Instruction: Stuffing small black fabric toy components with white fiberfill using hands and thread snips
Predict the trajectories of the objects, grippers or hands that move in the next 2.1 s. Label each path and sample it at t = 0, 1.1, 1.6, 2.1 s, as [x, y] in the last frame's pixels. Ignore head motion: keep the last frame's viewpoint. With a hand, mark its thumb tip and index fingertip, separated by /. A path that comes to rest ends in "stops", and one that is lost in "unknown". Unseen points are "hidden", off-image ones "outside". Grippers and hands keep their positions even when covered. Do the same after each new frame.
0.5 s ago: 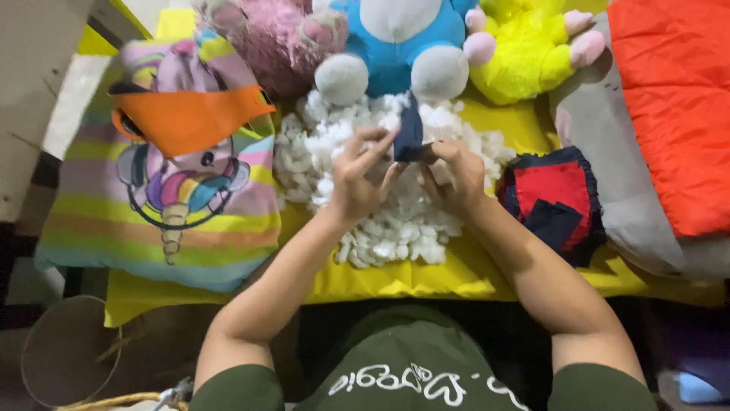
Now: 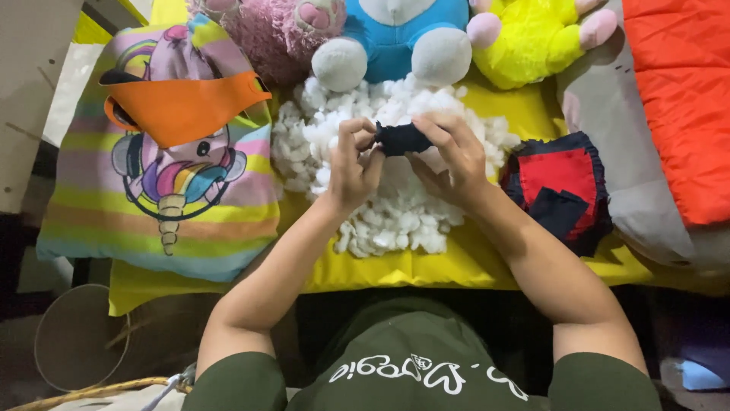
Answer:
small black fabric piece: [403, 138] [408, 136] [413, 131] [417, 132]
left hand: [376, 146]/[375, 136] [384, 144]/[386, 133] [376, 141]/[381, 135] [390, 142]/[394, 138]
right hand: [405, 149]/[411, 119] [407, 151]/[418, 113] [409, 146]/[420, 109] [411, 150]/[425, 109]

